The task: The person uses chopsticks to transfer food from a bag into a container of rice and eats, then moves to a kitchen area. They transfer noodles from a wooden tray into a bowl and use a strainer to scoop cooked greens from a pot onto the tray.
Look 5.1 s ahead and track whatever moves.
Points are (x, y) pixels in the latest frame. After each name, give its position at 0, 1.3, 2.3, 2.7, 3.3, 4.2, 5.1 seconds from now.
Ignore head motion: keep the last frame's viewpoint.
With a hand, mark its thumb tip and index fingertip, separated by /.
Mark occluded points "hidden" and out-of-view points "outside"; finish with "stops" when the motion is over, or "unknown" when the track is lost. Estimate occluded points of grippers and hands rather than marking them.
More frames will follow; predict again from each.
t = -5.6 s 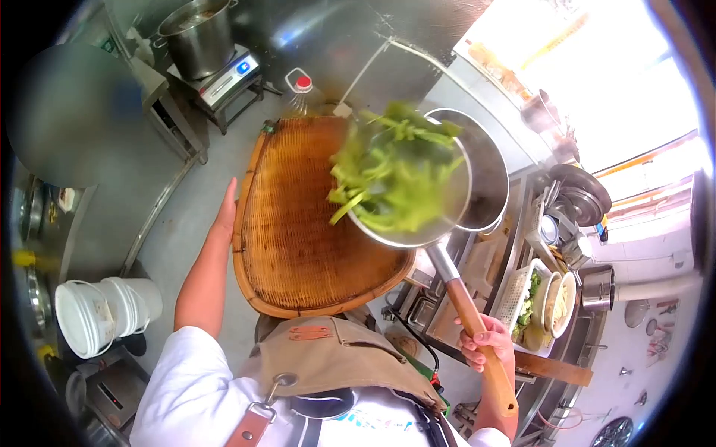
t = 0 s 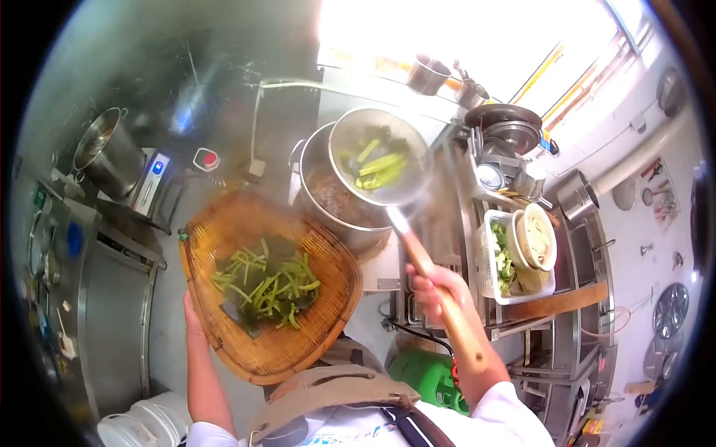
mesh strainer with wooden handle: (379, 162) (357, 183) (295, 243) (373, 161) (351, 184) (348, 168) (363, 165)
small bunch of cooked greens: (377, 163) (353, 189) hidden hidden hidden hidden hidden
right hand: (428, 270)/(410, 269) (411, 319)/(397, 307) (407, 383)/(397, 362) (417, 265)/(417, 264) (412, 251)/(411, 236) (397, 235)/(401, 220) (428, 216)/(434, 217)

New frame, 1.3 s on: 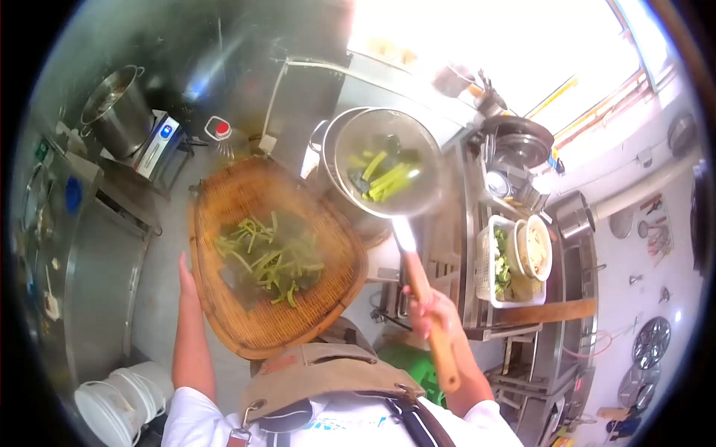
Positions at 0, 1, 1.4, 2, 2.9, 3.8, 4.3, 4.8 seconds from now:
mesh strainer with wooden handle: (387, 168) (315, 219) (403, 149) (377, 168) (373, 153) (385, 153) (369, 164) (386, 139)
right hand: (424, 305)/(410, 293) (413, 368)/(404, 347) (432, 254)/(431, 253) (429, 241)/(428, 226) (412, 224)/(418, 211) (442, 211)/(447, 213) (421, 211)/(421, 220) (471, 175)/(472, 177)

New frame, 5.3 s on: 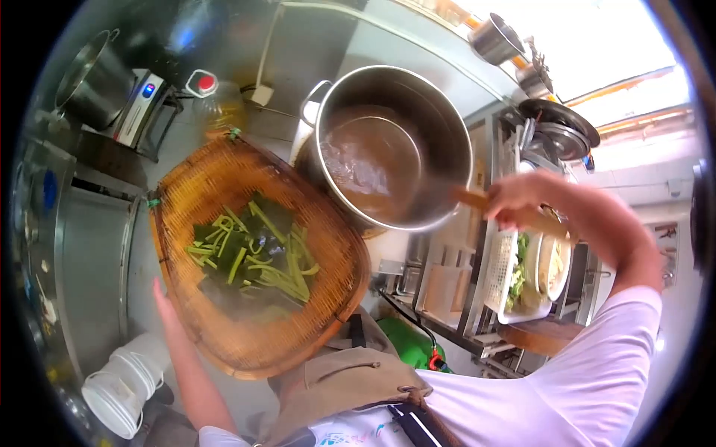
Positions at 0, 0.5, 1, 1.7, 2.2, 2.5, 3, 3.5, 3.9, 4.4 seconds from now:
mesh strainer with wooden handle: (375, 163) (390, 151) (404, 158) (401, 135) (396, 154) (364, 163) (401, 125) (367, 121) (387, 153) (361, 157)
right hand: (486, 216)/(492, 219) (441, 249)/(427, 265) (422, 201)/(407, 212) (493, 245)/(497, 219) (510, 227)/(514, 228) (452, 238)/(452, 245) (519, 236)/(519, 233) (502, 118)/(501, 117) (485, 94)/(485, 90) (423, 230)/(425, 241)

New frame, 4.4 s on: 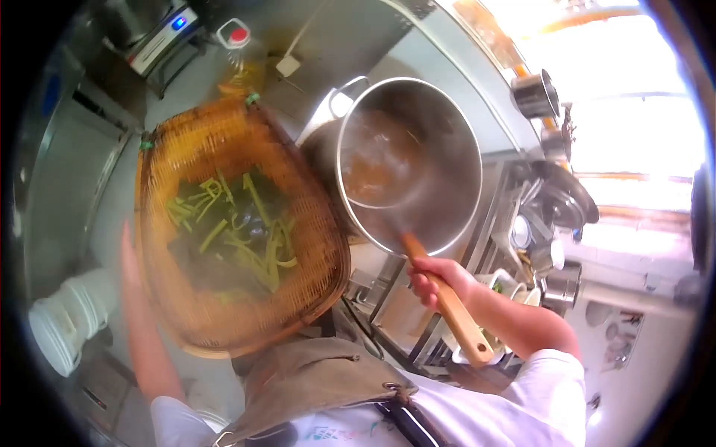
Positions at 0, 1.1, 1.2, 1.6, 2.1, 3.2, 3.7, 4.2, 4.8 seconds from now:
woven bamboo tray: (239, 226) (235, 244) (235, 243) (236, 241) (229, 244) (208, 248) (232, 241) (234, 243) (238, 239)
mesh strainer with wooden handle: (380, 170) (509, 225) (490, 216) (470, 221) (458, 210) (278, 223) (482, 201) (399, 176) (407, 157)
large bunch of cooked greens: (232, 229) (229, 245) (228, 246) (230, 245) (224, 251) (206, 255) (225, 247) (228, 242) (231, 238)
left hand: (122, 229)/(144, 222) (132, 222)/(157, 216) stops
right hand: (418, 261)/(417, 273) (421, 384)/(404, 367) (401, 368)/(387, 353) (394, 361)/(382, 345) (397, 359)/(381, 342) (327, 406)/(327, 398) (435, 359)/(417, 365) (405, 276)/(419, 275) (458, 264)/(467, 269)

